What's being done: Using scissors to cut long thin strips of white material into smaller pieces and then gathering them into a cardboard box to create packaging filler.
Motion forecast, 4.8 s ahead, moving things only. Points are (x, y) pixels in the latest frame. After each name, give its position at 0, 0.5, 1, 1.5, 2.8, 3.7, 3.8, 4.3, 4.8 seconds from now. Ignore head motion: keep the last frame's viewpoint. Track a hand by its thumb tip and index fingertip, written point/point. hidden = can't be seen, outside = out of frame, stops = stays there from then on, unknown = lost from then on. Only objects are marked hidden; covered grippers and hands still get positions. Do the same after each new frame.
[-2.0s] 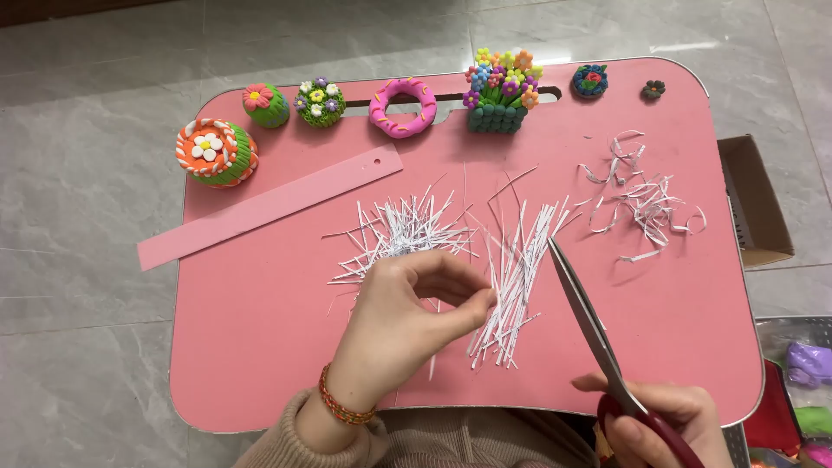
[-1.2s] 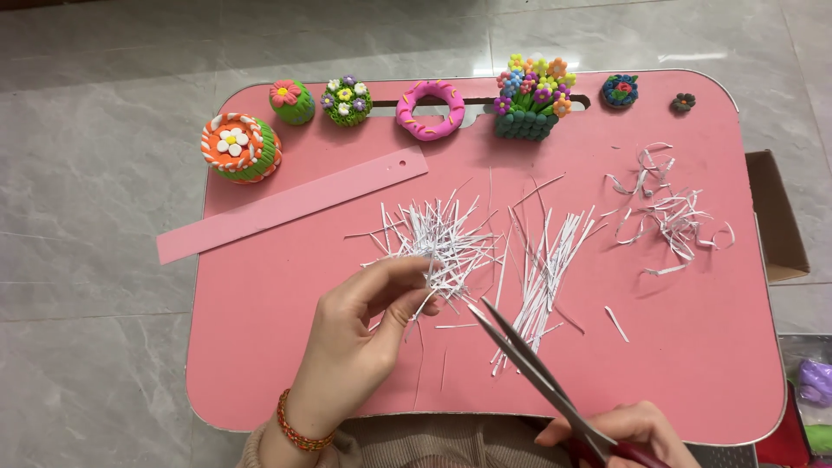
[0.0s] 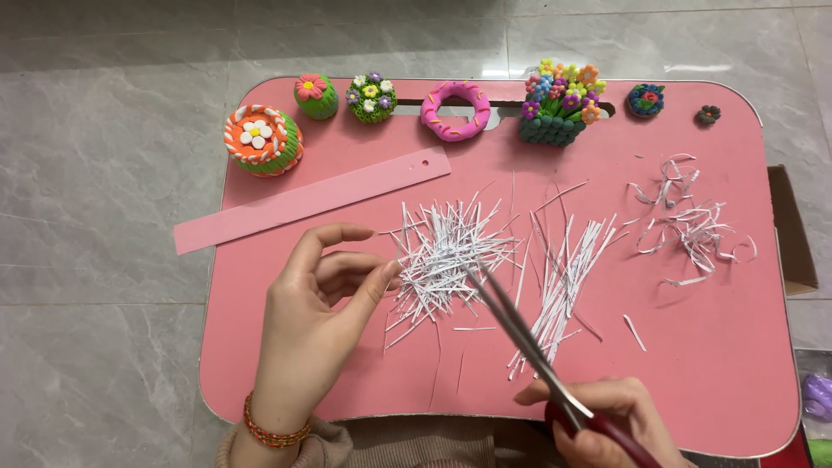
scissors with dark red handles: (555, 386) (533, 388) (540, 389) (537, 392) (671, 387) (616, 408) (599, 407) (541, 393) (607, 379)
bunch of thin white strips: (400, 268) (433, 278) (431, 277) (439, 307) hidden hidden hidden hidden hidden
thin white strip: hidden hidden hidden hidden (530, 277) (484, 293) (482, 300) (446, 314) hidden
left hand: (391, 280)/(371, 238) (431, 291)/(413, 234) (425, 288)/(411, 229) (430, 308)/(420, 213) (529, 300)/(520, 293) (472, 303)/(477, 289) (474, 308)/(476, 302) (438, 329)/(440, 318) (479, 288)/(469, 286)
right hand: (570, 444)/(521, 406) (533, 442)/(507, 403) (553, 451)/(513, 406) (550, 456)/(517, 414) (660, 415)/(631, 378) (624, 459)/(581, 422) (601, 467)/(571, 409) (536, 459)/(525, 398) (595, 423)/(586, 376)

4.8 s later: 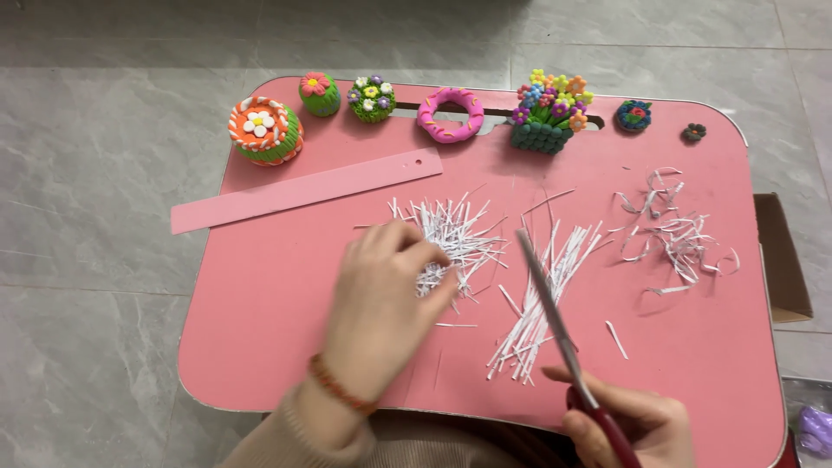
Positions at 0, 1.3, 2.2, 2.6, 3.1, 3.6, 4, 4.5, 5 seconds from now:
scissors with dark red handles: (578, 381) (524, 369) (677, 350) (674, 353) (685, 399) (537, 394) (500, 378) (490, 373) (483, 375)
bunch of thin white strips: hidden hidden (544, 296) (572, 280) (538, 253) (466, 235) (403, 239) (382, 241) (384, 253)
left hand: (452, 276)/(443, 274) (420, 304)/(422, 302) (523, 318)/(513, 322) (537, 304)/(547, 289) (510, 271)/(510, 268) (435, 256)/(432, 246) (386, 255)/(386, 247) (371, 251)/(368, 241) (384, 263)/(364, 236)
right hand: (564, 425)/(558, 377) (527, 418)/(506, 385) (668, 386)/(631, 336) (667, 383)/(628, 342) (676, 444)/(645, 400) (536, 431)/(521, 423) (500, 391)/(503, 409) (499, 437)/(474, 404) (496, 436)/(472, 404)

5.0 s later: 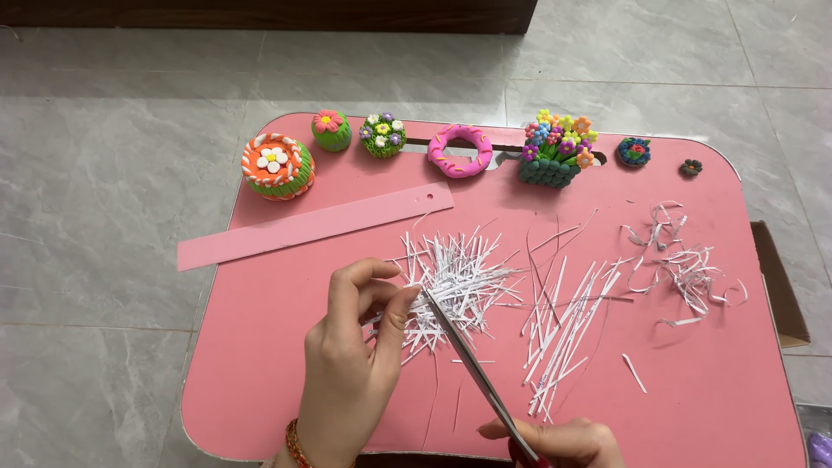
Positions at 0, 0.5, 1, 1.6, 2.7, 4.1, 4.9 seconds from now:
scissors with dark red handles: (497, 406) (503, 410) (502, 410) (507, 402) (646, 417) (525, 402) (647, 414)
bunch of thin white strips: (413, 289) (404, 296) (399, 344) (375, 336) hidden hidden hidden
left hand: (413, 298)/(394, 272) (406, 295)/(378, 265) (410, 319)/(385, 275) (375, 315)/(365, 278) (523, 303)/(524, 294) (398, 347)/(396, 348) (559, 359)/(550, 354)
right hand: outside/(488, 437) outside/(494, 442) (508, 455)/(481, 437) (512, 449)/(486, 423) (641, 457)/(620, 417) (534, 465)/(508, 423) (643, 457)/(617, 419)

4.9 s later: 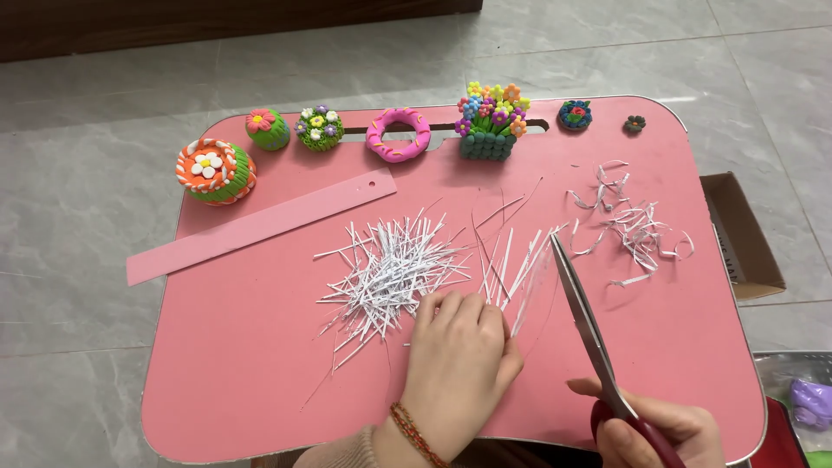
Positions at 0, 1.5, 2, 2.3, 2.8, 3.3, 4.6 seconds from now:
scissors with dark red handles: (610, 386) (502, 394) (484, 390) (482, 387) (462, 404) (474, 401) (479, 391)
bunch of thin white strips: (514, 312) (365, 280) (339, 273) (335, 271) (321, 260) (316, 262) (338, 294)
left hand: (507, 340)/(499, 337) (347, 293)/(355, 285) (324, 288)/(331, 277) (321, 286)/(325, 274) (308, 283)/(312, 271) (301, 286)/(304, 271) (338, 300)/(348, 289)
right hand: (607, 430)/(581, 394) (519, 464)/(487, 426) (496, 461)/(470, 424) (492, 458)/(470, 420) (462, 451)/(448, 445) (466, 452)/(449, 428) (482, 444)/(460, 414)

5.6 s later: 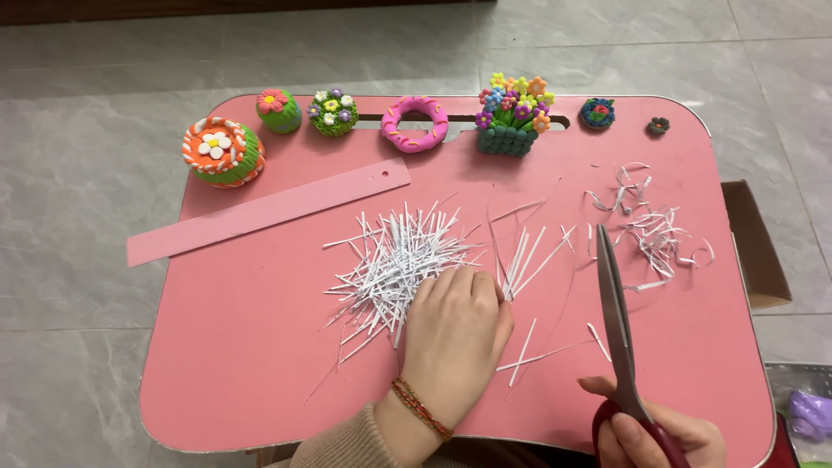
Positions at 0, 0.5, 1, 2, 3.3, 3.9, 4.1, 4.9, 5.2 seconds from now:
scissors with dark red handles: (625, 383) (591, 415) (488, 386) (609, 392) (505, 405) (547, 392) (602, 380) (619, 405) (546, 407)
thin white strip: (501, 266) (482, 278) (385, 299) hidden hidden hidden hidden hidden hidden
thin white strip: hidden hidden hidden hidden hidden hidden hidden (481, 306) (441, 305)
left hand: (502, 303)/(489, 302) (467, 308)/(470, 304) (372, 317)/(382, 313) (468, 223)/(462, 215) (358, 327)/(360, 327) (367, 295)/(364, 268) (448, 303)/(447, 280) (471, 329)/(477, 315) (427, 326)/(434, 318)
right hand: (619, 426)/(596, 389) (571, 460)/(553, 428) (493, 446)/(469, 413) (609, 434)/(578, 401) (512, 467)/(482, 445) (550, 442)/(527, 404) (606, 427)/(583, 390) (610, 466)/(581, 424) (554, 465)/(522, 432)

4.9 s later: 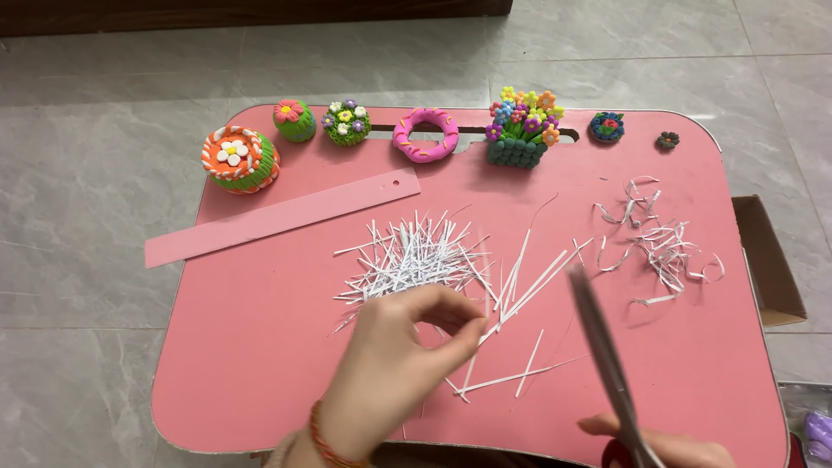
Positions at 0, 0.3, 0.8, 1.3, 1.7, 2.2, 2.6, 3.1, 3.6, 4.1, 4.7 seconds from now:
scissors with dark red handles: (627, 416) (552, 416) (527, 406) (515, 411) (509, 410) (620, 403) (619, 408) (568, 417) (534, 409) (520, 407) (524, 408)
thin white strip: (487, 312) (447, 311) (406, 325) (390, 337) (395, 345) hidden hidden hidden hidden hidden hidden
long white strips: (533, 291) (533, 291) (533, 291) (533, 291) (533, 291) (527, 297) (489, 339) (452, 255) (417, 274) (419, 270) (389, 305)
left hand: (476, 335)/(483, 321) (433, 331)/(440, 324) (396, 323)/(383, 285) (395, 329)/(366, 271) (402, 332)/(374, 275) (486, 343)/(477, 316) (476, 345)/(471, 350) (416, 318)/(421, 295) (375, 337)/(386, 311) (359, 334)/(371, 310) (364, 332)/(377, 311)
right hand: outside/(588, 434) outside/(528, 441) (541, 467)/(513, 439) outside/(505, 443) outside/(500, 437) (614, 449)/(590, 409) (612, 452)/(594, 420) outside/(547, 445) (536, 464)/(508, 432) (528, 466)/(498, 429) (528, 465)/(504, 432)

